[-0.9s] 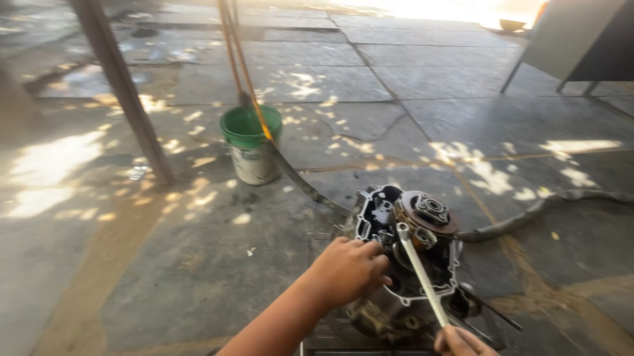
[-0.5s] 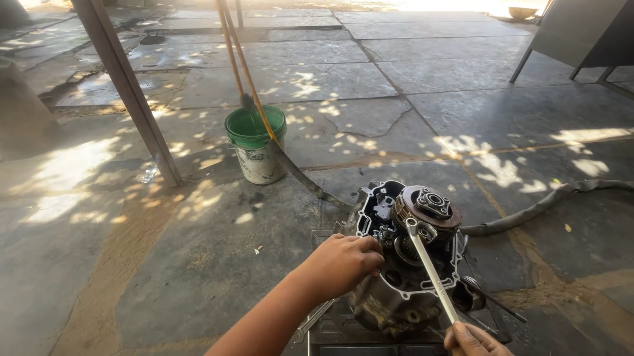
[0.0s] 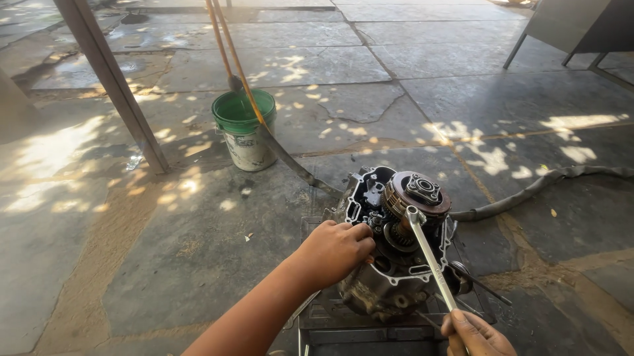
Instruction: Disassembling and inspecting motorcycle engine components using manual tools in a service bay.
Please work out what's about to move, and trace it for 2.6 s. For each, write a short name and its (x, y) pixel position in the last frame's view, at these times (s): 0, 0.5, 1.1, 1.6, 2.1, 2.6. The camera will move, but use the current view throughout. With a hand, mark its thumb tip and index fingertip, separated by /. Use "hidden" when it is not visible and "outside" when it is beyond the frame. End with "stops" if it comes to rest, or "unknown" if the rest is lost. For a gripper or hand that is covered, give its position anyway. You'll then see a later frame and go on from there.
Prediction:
left hand: (371, 261)/(369, 249) (380, 262)/(362, 250) (382, 263)/(362, 252) (369, 259)/(371, 251) (361, 253)/(371, 251) (364, 260)/(367, 250)
right hand: (457, 311)/(446, 329) (458, 312)/(446, 332) (462, 322)/(449, 342) stops

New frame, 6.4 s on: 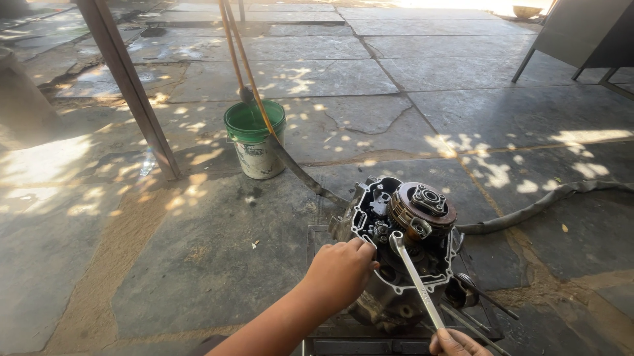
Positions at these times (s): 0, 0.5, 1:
left hand: (377, 265)/(369, 257) (368, 267)/(372, 260) (359, 270)/(369, 261)

